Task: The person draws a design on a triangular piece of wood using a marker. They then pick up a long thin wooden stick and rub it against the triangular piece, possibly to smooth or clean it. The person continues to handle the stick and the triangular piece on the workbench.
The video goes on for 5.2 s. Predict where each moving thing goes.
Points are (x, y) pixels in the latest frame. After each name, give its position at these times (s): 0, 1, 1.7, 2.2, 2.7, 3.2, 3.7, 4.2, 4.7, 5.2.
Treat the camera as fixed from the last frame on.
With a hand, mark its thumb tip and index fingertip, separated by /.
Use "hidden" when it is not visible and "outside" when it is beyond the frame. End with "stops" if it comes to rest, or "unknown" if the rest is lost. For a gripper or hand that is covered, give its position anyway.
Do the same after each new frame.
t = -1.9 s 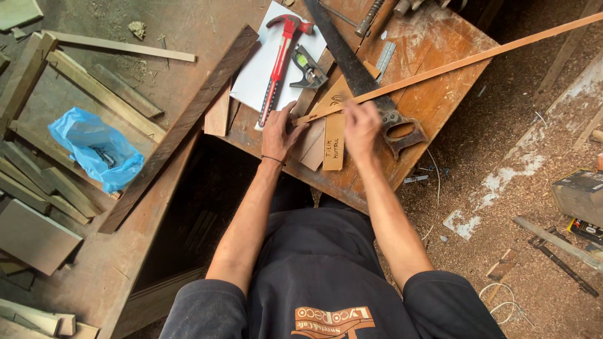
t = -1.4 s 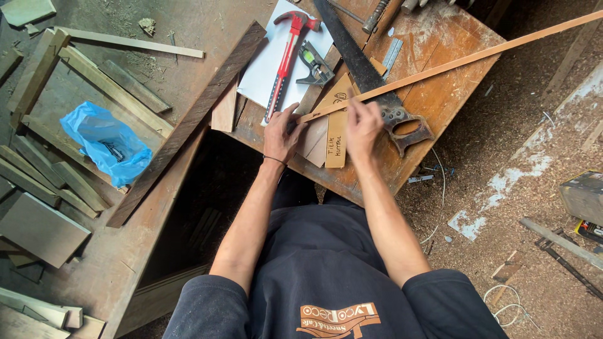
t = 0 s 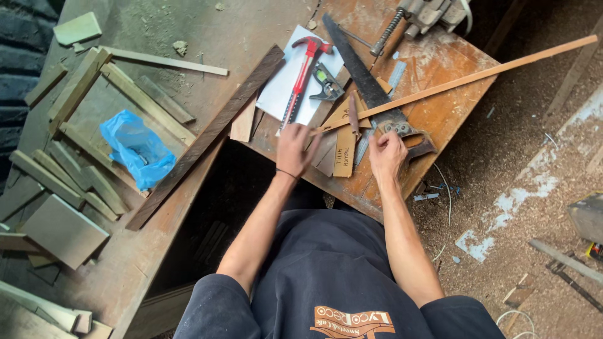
long thin wooden stick: (454, 85) (436, 104) (436, 104) (436, 104) (438, 93) (436, 91) (441, 86) (440, 82) (438, 83) (435, 84)
steel ruler: (379, 113) (393, 167) (441, 190) (379, 121) (356, 142) (362, 140) (357, 145) (379, 136) (375, 141) (368, 154)
left hand: (320, 135)/(312, 128) (370, 161)/(380, 139) (429, 188)/(427, 181) (366, 138)/(369, 131) (322, 133)/(320, 125) (330, 131)/(327, 119) (332, 132)/(328, 120) (335, 128)/(331, 115) (335, 128)/(331, 116) (334, 132)/(329, 121)
right hand: (370, 134)/(378, 141) (402, 189)/(426, 183) (481, 185)/(488, 181) (381, 134)/(373, 135) (358, 147)/(359, 131) (365, 148)/(366, 132) (366, 148)/(368, 133) (378, 143)/(384, 126) (380, 152)/(383, 131) (369, 165)/(369, 145)

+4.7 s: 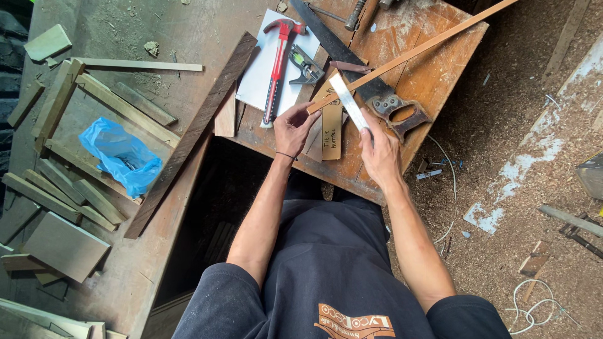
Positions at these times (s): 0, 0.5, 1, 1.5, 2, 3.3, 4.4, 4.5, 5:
steel ruler: (361, 122) (355, 136) (353, 144) (357, 148) (365, 140) (374, 123) (383, 124) (396, 110) (406, 116)
left hand: (317, 114)/(312, 102) (316, 117)/(310, 107) (320, 122)/(315, 112) (318, 124)/(313, 114) (319, 126)/(314, 116) (317, 125)/(310, 118) (315, 106)/(296, 112) (316, 107)/(297, 114) (318, 114)/(309, 115)
right hand: (366, 132)/(366, 110) (356, 147)/(354, 127) (361, 152)/(359, 132) (361, 151)/(358, 133) (361, 151)/(358, 132) (362, 121)/(364, 105) (370, 120)/(365, 104) (380, 111)/(376, 92) (387, 118)/(380, 98)

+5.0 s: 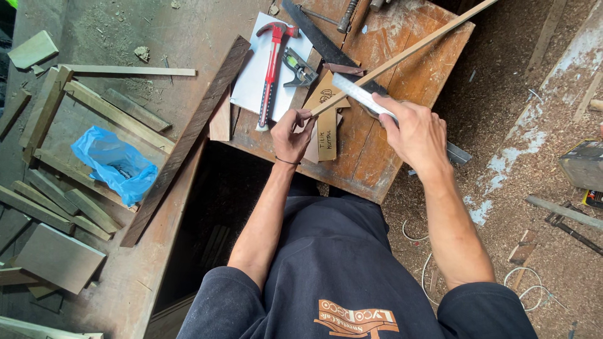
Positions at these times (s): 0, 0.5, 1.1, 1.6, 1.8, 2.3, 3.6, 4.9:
long thin wooden stick: (407, 53) (393, 56) (379, 58) (382, 57) (381, 57) (378, 59) (366, 48) (373, 49)
steel ruler: (399, 118) (398, 115) (337, 134) (342, 121) (341, 121) (374, 110) (360, 112) (360, 112)
folded brown sandpaper: (344, 69) (344, 69) (344, 69) (344, 69) (344, 69) (344, 69) (340, 64) (302, 102)
left hand: (313, 118)/(305, 119) (303, 122)/(299, 115) (293, 119)/(293, 114) (297, 120)/(297, 115) (296, 120)/(296, 116) (286, 122)/(288, 117) (274, 111)/(265, 103) (273, 130)/(267, 123)
right hand: (382, 120)/(375, 101) (387, 121)/(391, 92) (344, 130)/(341, 114) (335, 129)/(332, 112) (338, 125)/(337, 110) (365, 122)/(374, 100) (344, 82)/(351, 69) (324, 119)/(321, 94)

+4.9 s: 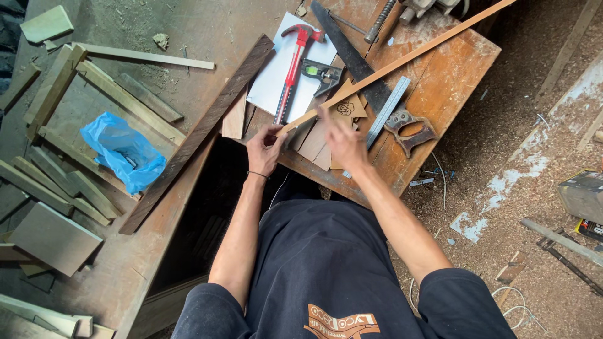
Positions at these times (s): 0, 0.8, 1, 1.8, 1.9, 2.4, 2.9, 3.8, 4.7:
folded brown sandpaper: (322, 112) (331, 121) (307, 138) (340, 107) (318, 130) (317, 126) (331, 127) (338, 114) (317, 121)
left hand: (286, 134)/(281, 127) (302, 141)/(297, 135) (303, 141)/(297, 135) (302, 141)/(293, 130) (301, 142)/(288, 124) (304, 142)/(289, 122) (308, 142)/(286, 123) (292, 150)/(286, 138) (275, 142)/(272, 135)
right hand: (337, 127)/(338, 102) (326, 133)/(322, 115) (324, 137)/(319, 119) (330, 126)/(329, 110) (322, 133)/(318, 117) (318, 143)/(310, 131) (334, 130)/(330, 116) (332, 120)/(332, 124) (323, 128)/(319, 109)

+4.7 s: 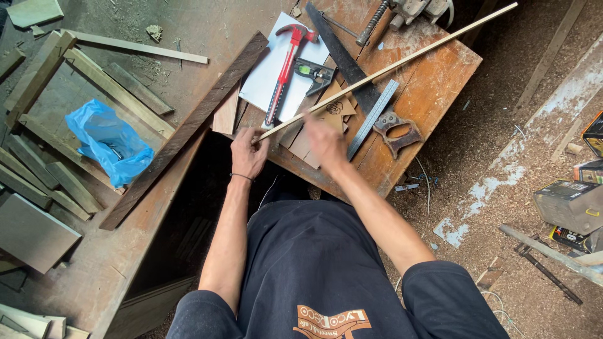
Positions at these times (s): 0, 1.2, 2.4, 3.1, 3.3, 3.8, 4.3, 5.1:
long thin wooden stick: (386, 71) (363, 87) (391, 84) (394, 83) (398, 80) (400, 80) (397, 86) (403, 82)
folded brown sandpaper: (309, 119) (389, 71) (361, 93) (324, 117) (311, 123) (283, 136) (332, 115) (286, 131)
left hand: (267, 138)/(264, 131) (239, 141)/(236, 138) (266, 140)/(260, 132) (276, 140)/(263, 125) (278, 140)/(274, 136) (276, 141)/(272, 137) (273, 140)/(269, 136) (277, 138)/(271, 129)
right hand: (315, 127)/(311, 108) (365, 91)/(368, 80) (343, 115)/(343, 113) (319, 130)/(315, 119) (317, 130)/(311, 115) (308, 136)/(302, 119) (337, 121)/(333, 110) (298, 139)/(294, 123)

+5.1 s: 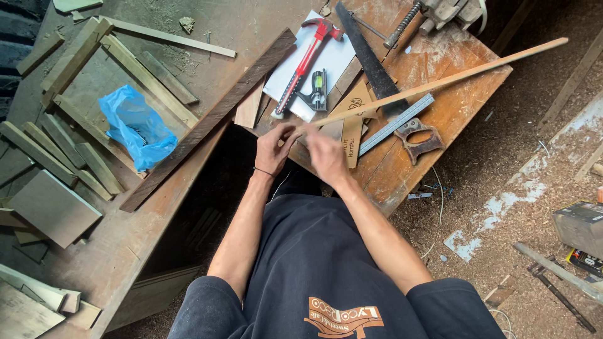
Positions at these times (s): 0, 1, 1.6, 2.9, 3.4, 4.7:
long thin wooden stick: (430, 87) (428, 72) (427, 62) (403, 74) (397, 79) (393, 96)
folded brown sandpaper: (306, 129) (350, 100) (303, 121) (329, 110) (375, 86) (375, 102)
left hand: (298, 135)/(292, 126) (309, 137)/(301, 118) (308, 121)/(282, 105) (274, 134)/(273, 123) (264, 125)/(264, 117) (320, 137)/(305, 117)
right hand: (317, 137)/(315, 121) (353, 112)/(353, 96) (324, 126)/(319, 111) (345, 115)/(341, 100) (381, 99)/(377, 83) (378, 116)/(374, 100)

